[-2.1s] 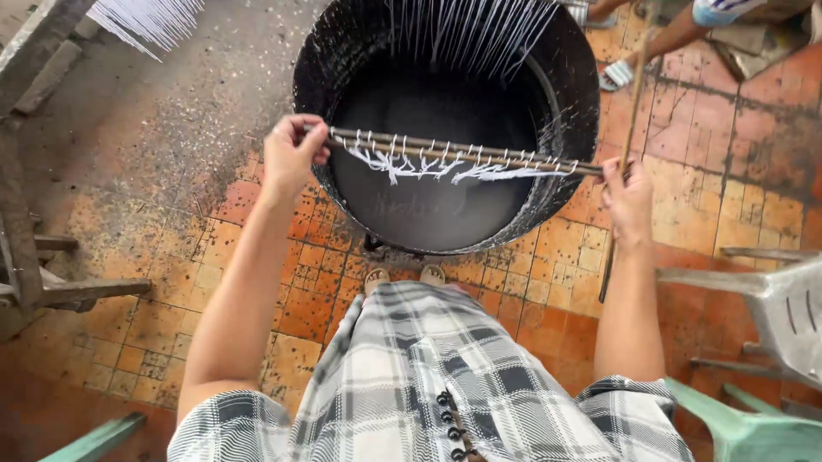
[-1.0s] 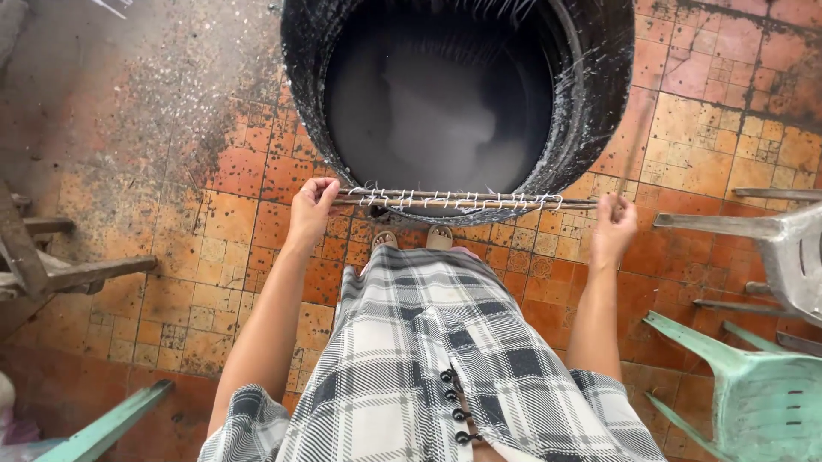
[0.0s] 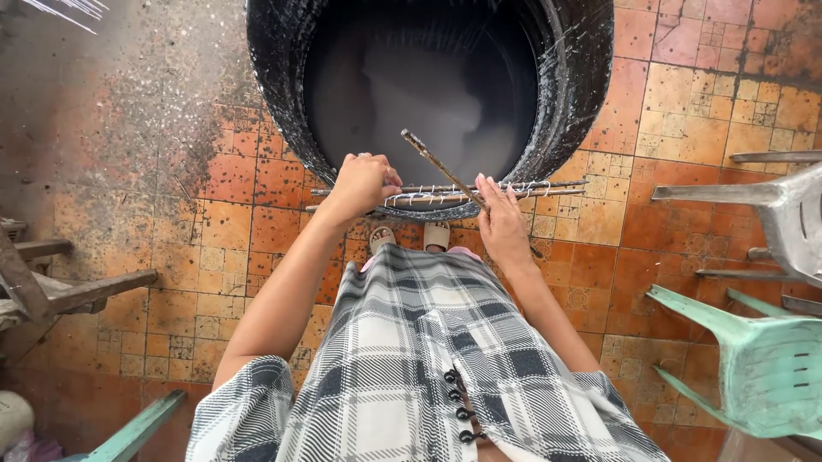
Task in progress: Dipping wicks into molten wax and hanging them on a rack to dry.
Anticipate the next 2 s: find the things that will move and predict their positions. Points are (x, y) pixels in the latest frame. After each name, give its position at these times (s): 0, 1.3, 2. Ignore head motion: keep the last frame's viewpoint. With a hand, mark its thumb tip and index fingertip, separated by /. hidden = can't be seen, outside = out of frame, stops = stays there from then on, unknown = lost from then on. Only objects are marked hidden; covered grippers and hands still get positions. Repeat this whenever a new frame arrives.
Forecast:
dark wooden rod with white wicks: (450, 187) outside (431, 69)
long bare wooden stick: (478, 199) (467, 210) (467, 225)
left hand: (398, 192)/(397, 187) outside (406, 79)/(400, 71)
right hand: (484, 209)/(478, 178) (469, 218)/(465, 187) (474, 215)/(464, 184)

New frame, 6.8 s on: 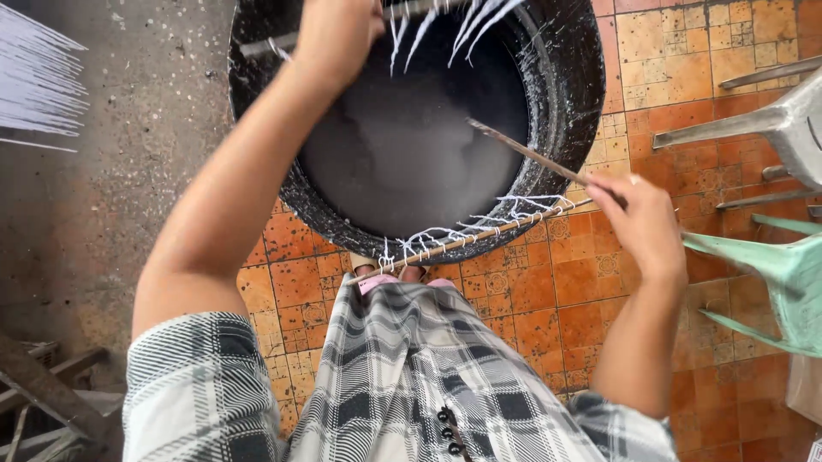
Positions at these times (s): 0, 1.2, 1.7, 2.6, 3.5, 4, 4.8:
dark wooden rod with white wicks: (385, 14) (432, 165) (433, 160) (437, 147) (427, 92) (430, 118) (446, 124)
long bare wooden stick: (593, 187) (555, 200) (556, 205) (569, 186) (604, 104) (594, 123) (550, 117)
left hand: (377, 27)/(372, 22) (397, 175)/(396, 167) (398, 172)/(397, 165) (396, 161)/(394, 155) (376, 92)/(369, 94) (377, 118)/(372, 115) (388, 130)/(383, 122)
right hand: (592, 191)/(586, 174) (552, 200)/(551, 194) (551, 206)/(550, 199) (575, 209)/(581, 183) (530, 102)/(536, 86) (520, 133)/(526, 106) (486, 150)/(488, 117)

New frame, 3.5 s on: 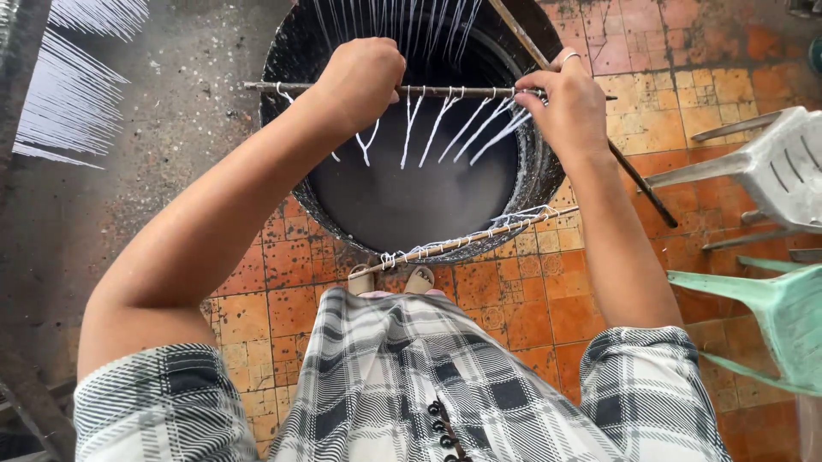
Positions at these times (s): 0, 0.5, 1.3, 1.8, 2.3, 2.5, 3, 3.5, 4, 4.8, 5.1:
dark wooden rod with white wicks: (430, 91) (433, 107) (446, 111) (450, 108) (456, 102) (451, 101) (445, 96) (447, 104) (451, 100) (438, 76) (435, 70)
long bare wooden stick: (574, 99) (565, 107) (529, 102) (526, 96) (533, 93) (535, 92) (546, 98) (541, 105) (520, 96) (606, 227) (589, 217)
left hand: (388, 94)/(382, 93) (388, 109)/(385, 105) (397, 118)/(394, 111) (432, 110)/(430, 85) (378, 73)/(380, 57) (347, 105)/(349, 81) (281, 85)/(287, 72) (286, 92)/(293, 98) (283, 87)/(287, 95) (271, 80)/(278, 85) (265, 79)/(270, 84)
right hand: (514, 99)/(519, 86) (506, 117)/(511, 96) (478, 131)/(480, 104) (484, 122)/(489, 103) (488, 118)/(497, 98) (490, 115)/(500, 97) (492, 110)/(505, 94) (489, 118)/(494, 98) (472, 112)/(474, 86) (603, 227)/(610, 187) (583, 207)/(584, 169)

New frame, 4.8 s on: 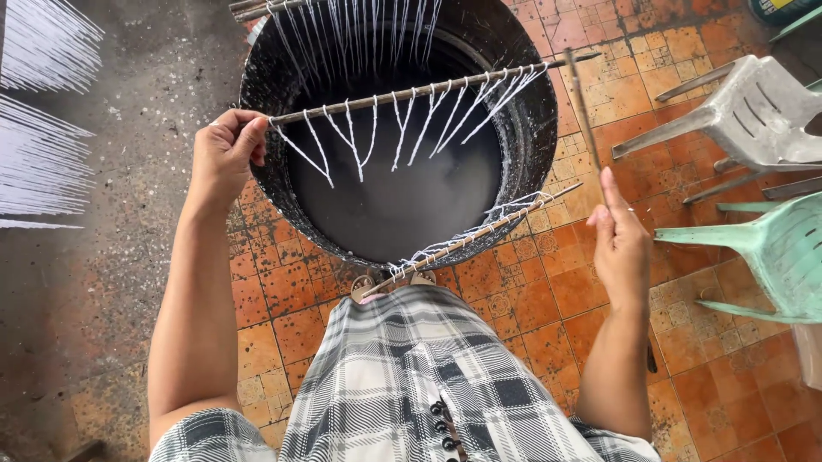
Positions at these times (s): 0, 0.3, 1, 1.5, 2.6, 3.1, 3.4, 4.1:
dark wooden rod with white wicks: (424, 90) (420, 85) (406, 85) (410, 70) (386, 26) (385, 2) outside (402, 9)
long bare wooden stick: (610, 209) (591, 202) (590, 212) (593, 219) (553, 210) (541, 212) (562, 222) (577, 160)
left hand: (262, 121)/(268, 124) (255, 121)/(260, 125) (244, 125)/(249, 129) (221, 126)/(229, 131) (189, 103)/(195, 111) (177, 96)/(185, 105) (171, 84)/(181, 96) (193, 100)/(203, 111)
right hand: (606, 210)/(608, 171) (583, 194)/(579, 157) (578, 201)/(568, 170) (577, 198)/(565, 166) (522, 180)/(510, 161) (507, 182)/(493, 172) (513, 199)/(501, 186) (552, 140)/(547, 106)

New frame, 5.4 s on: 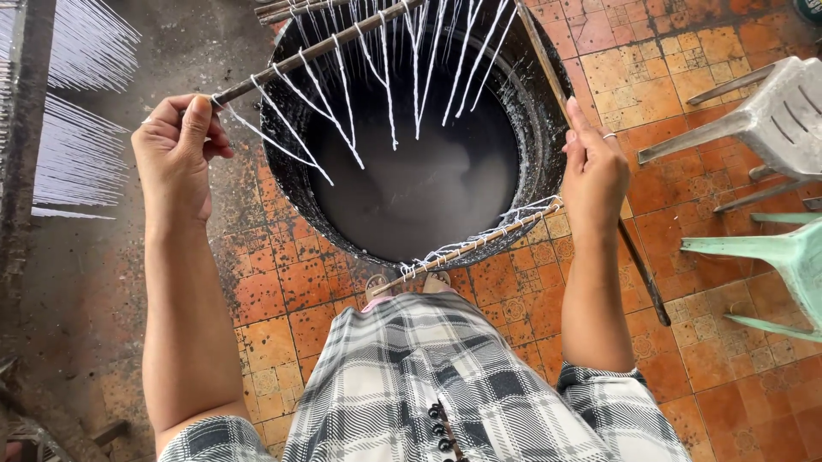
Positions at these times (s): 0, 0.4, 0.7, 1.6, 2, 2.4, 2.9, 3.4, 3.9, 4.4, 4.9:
dark wooden rod with white wicks: (405, 6) (354, 14) (341, 12) (434, 32) (407, 20) (425, 23) (369, 28) (428, 23) (421, 32) (431, 17) (420, 31)
long bare wooden stick: (591, 157) (558, 201) (545, 207) (568, 209) (554, 222) (572, 192) (534, 214) (576, 184) (551, 214) (558, 234) (528, 199)
left hand: (203, 98)/(215, 110) (188, 95)/(198, 106) (182, 93)/(196, 104) (248, 109)/(258, 115) (240, 90)/(252, 104) (248, 101)/(256, 111) (234, 87)/(246, 99) (252, 104)/(261, 111) (256, 102)/(268, 112) (250, 102)/(261, 113) (261, 104)/(272, 114)
right hand: (574, 134)/(573, 101) (523, 168)/(516, 153) (506, 182)/(502, 174) (538, 179)/(528, 161) (515, 199)/(506, 191) (542, 174)/(534, 145) (498, 188)/(487, 179) (560, 177)/(555, 145) (514, 191)/(504, 169) (506, 212)/(496, 193) (497, 181)/(484, 157)

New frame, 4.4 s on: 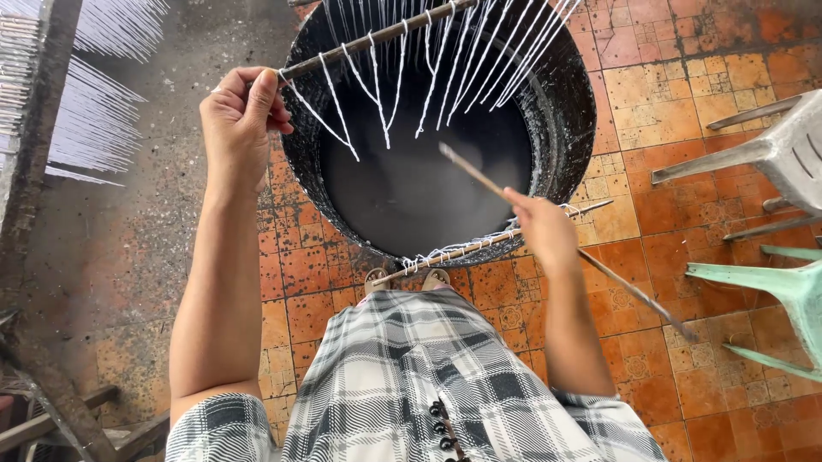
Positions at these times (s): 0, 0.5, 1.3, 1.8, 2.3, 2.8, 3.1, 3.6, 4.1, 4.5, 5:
dark wooden rod with white wicks: (460, 4) (447, 17) (432, 19) (433, 19) (375, 20) (423, 15) (372, 28) (341, 30) (455, 21) (466, 45) (469, 34)
long bare wooden stick: (565, 240) (538, 201) (543, 211) (510, 205) (511, 218) (513, 173) (503, 207) (522, 218) (514, 212) (499, 209) (490, 217)
left hand: (270, 73)/(280, 85) (281, 76)/(291, 87) (284, 76)/(294, 87) (283, 75)/(295, 86) (274, 54)/(284, 66) (281, 71)/(292, 81) (277, 62)/(288, 72) (277, 54)/(287, 65) (297, 78)/(306, 87) (311, 90)/(318, 101) (308, 76)/(318, 89)
right hand: (515, 212)/(506, 193) (508, 180)/(497, 155) (515, 204)/(503, 171) (479, 186)/(465, 163) (472, 197)/(459, 188) (493, 173)/(481, 141) (468, 188)/(455, 170) (471, 202)/(458, 191) (485, 205)/(467, 180) (477, 204)/(455, 180) (454, 202)/(439, 192)

